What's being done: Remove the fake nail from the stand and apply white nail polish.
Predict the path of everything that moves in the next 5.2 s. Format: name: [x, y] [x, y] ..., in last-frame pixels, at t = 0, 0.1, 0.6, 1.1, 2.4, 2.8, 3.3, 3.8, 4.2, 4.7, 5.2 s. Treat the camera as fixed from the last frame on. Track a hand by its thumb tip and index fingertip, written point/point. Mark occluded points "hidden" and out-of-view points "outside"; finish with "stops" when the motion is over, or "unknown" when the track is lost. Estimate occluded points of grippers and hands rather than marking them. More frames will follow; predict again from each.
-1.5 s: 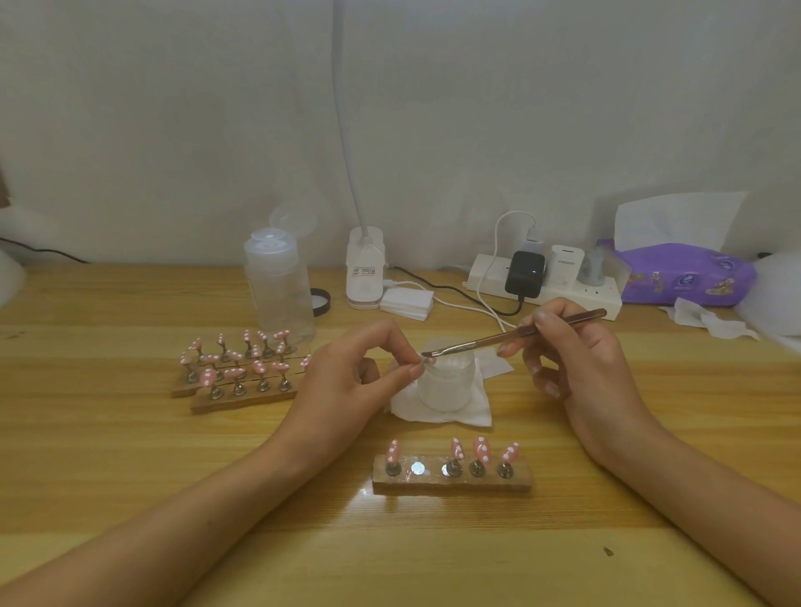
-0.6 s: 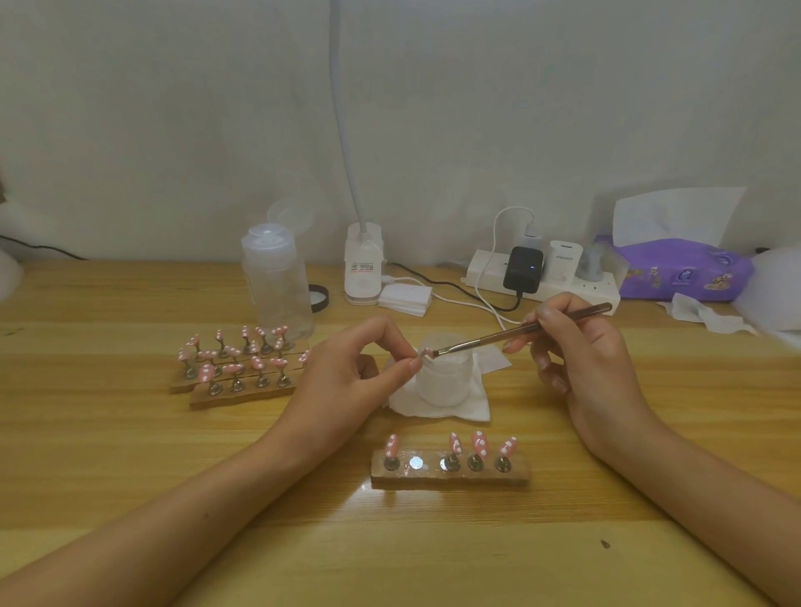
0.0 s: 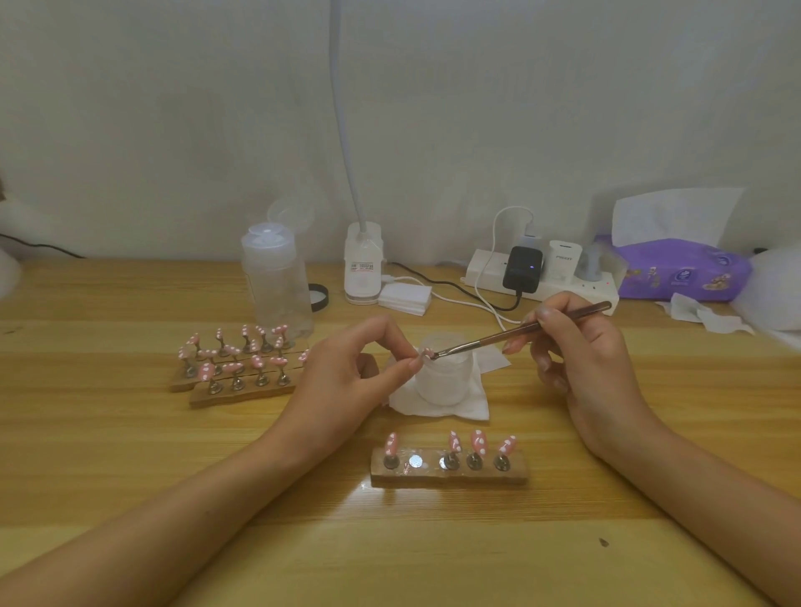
brown-handled nail brush: [521, 330] [534, 327] [559, 318] [580, 319] [550, 322] [551, 320] [552, 318] [544, 293] [503, 312] [511, 318] [534, 324]
pink dotted fake nail on metal peg: [424, 355] [425, 355] [424, 354] [420, 340] [413, 446] stops
pink dotted fake nail on metal peg: [453, 451] [453, 451] [453, 451] [453, 451] [453, 451] [453, 451] [454, 449] [428, 317] [411, 314] [406, 321] [408, 336]
left hand: [418, 362]/[409, 364] [418, 362]/[409, 364] [418, 362]/[408, 364] [414, 346]/[409, 347] [417, 457]/[424, 462] [448, 472]/[447, 443] [463, 465]/[458, 454] [441, 324]/[431, 314] [417, 320]/[412, 323] [414, 324]/[409, 327] [413, 343]/[412, 336]
right hand: [538, 305]/[532, 322] [550, 302]/[544, 319] [576, 308]/[574, 304] [598, 302]/[603, 307] [570, 297]/[571, 315] [571, 294]/[572, 309] [574, 295]/[570, 310] [548, 261]/[555, 285] [491, 291]/[499, 313] [502, 294]/[510, 318] [553, 296]/[557, 314]

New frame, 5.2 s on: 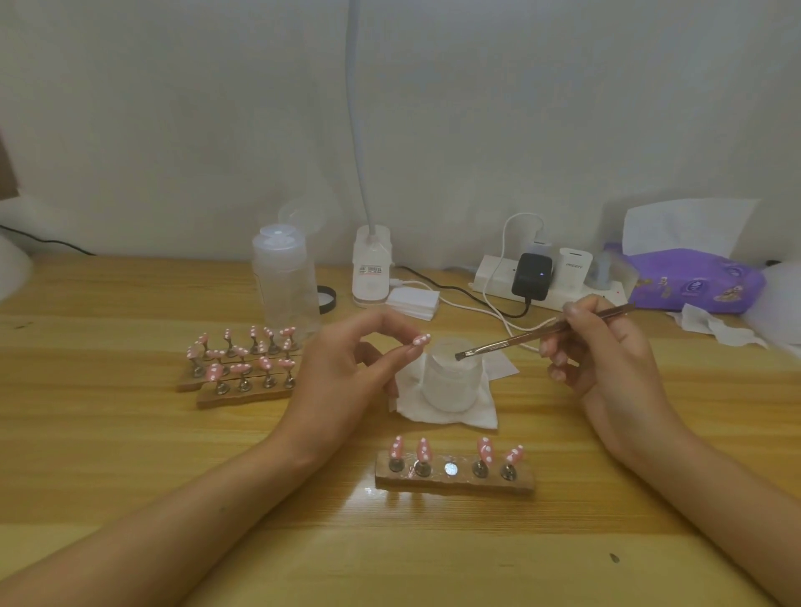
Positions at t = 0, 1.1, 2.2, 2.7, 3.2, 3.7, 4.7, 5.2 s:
brown-handled nail brush: [544, 332] [526, 335] [524, 336] [517, 325] [541, 331] [524, 335] stops
pink dotted fake nail on metal peg: [418, 342] [431, 357] stops
left hand: [422, 348]/[422, 341] [420, 359]/[420, 360] stops
right hand: [564, 304]/[569, 322] [550, 307]/[546, 328] [546, 307]/[546, 330] [505, 306]/[510, 327] [564, 304]/[561, 325] [551, 309]/[543, 327] stops

